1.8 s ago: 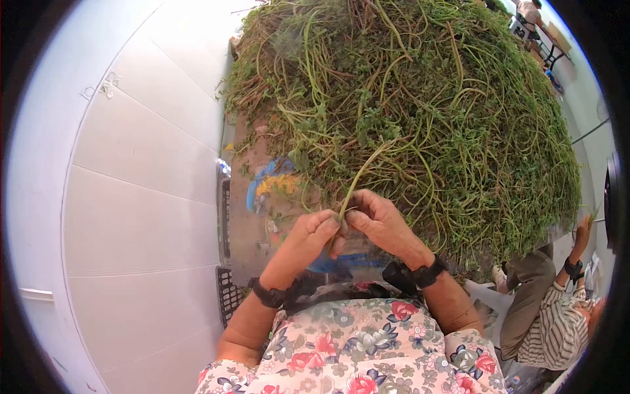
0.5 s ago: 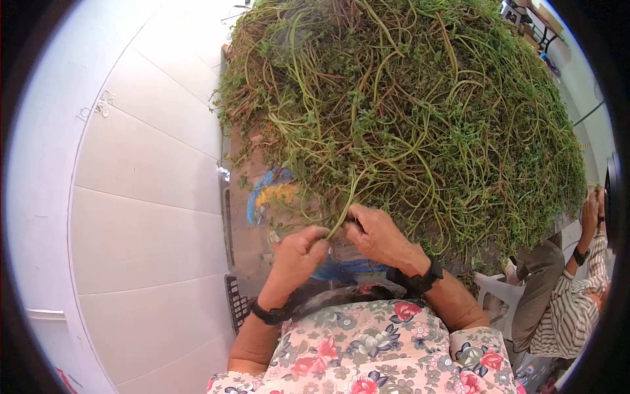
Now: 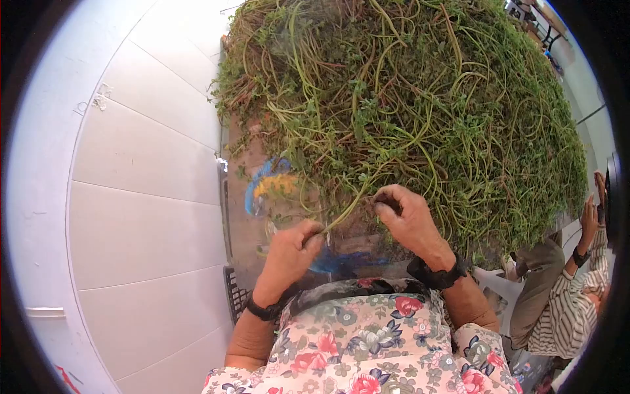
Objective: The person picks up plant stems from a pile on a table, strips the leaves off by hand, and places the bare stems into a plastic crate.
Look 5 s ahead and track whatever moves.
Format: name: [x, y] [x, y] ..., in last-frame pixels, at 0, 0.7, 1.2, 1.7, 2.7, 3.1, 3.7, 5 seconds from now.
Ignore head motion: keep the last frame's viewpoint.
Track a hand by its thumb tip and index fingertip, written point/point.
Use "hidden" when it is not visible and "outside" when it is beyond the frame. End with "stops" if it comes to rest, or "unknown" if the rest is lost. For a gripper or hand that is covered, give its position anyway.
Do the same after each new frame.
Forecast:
slender green plant stem: [331, 227] [334, 235] [335, 237] [335, 243] [344, 240] [336, 243] [331, 248] [336, 244]
left hand: [318, 239]/[318, 233] [324, 245]/[325, 238] [324, 245]/[325, 239] [326, 252]/[327, 243] [335, 250]/[337, 240] [326, 253]/[328, 243] [321, 255]/[323, 247] [333, 250]/[334, 241]
right hand: [382, 210]/[379, 194] [383, 202]/[382, 196] [378, 218]/[372, 209] [407, 192]/[397, 193] [405, 192]/[398, 187] [421, 181]/[412, 181] [379, 213]/[376, 207] [387, 223]/[383, 223]

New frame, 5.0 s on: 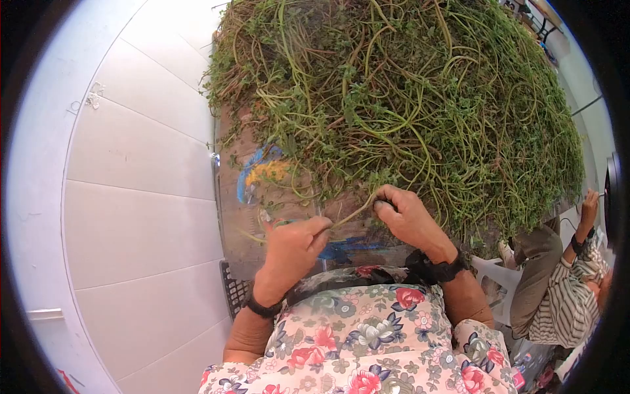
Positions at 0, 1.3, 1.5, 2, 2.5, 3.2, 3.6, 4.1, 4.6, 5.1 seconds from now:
slender green plant stem: [329, 228] [320, 229] [325, 227] [321, 231] [265, 228] [268, 218] [273, 226] [278, 184] [268, 189] [265, 192]
long branching green plant stem: [408, 123] [408, 123] [408, 123] [408, 123] [408, 123] [480, 87] [367, 174] [363, 157] [347, 166] [343, 182]
left hand: [325, 233]/[326, 224] [314, 237]/[314, 228] [317, 234]/[318, 225] [315, 236]/[315, 228] [238, 191]/[247, 182] [233, 185]/[242, 181] [260, 186]/[269, 183] [295, 178]/[299, 172] [289, 173]/[295, 168] [290, 181]/[298, 174]
right hand: [380, 205]/[376, 205] [424, 175]/[414, 172] [387, 204]/[381, 193] [391, 209]/[387, 199] [475, 145]/[461, 138] [534, 90]/[517, 79] [414, 168]/[411, 165] [398, 212]/[395, 203] [431, 176]/[429, 177] [416, 178]/[417, 173]

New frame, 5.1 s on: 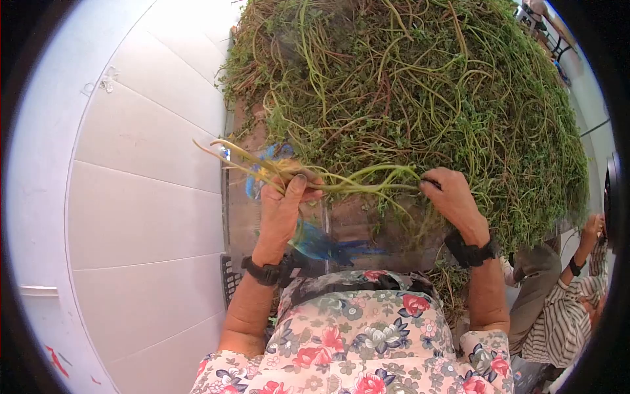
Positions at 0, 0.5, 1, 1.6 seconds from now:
slender green plant stem: [276, 187] [276, 172] [284, 164] [281, 165]
long branching green plant stem: [352, 184] [347, 184] [345, 174] [347, 176]
left hand: [302, 178]/[309, 172] [331, 182]/[332, 174] [320, 166]/[331, 174] [329, 169]/[339, 174]
right hand: [424, 186]/[425, 181] [373, 193]/[372, 185] [377, 182]/[373, 170] [373, 184]/[373, 175]

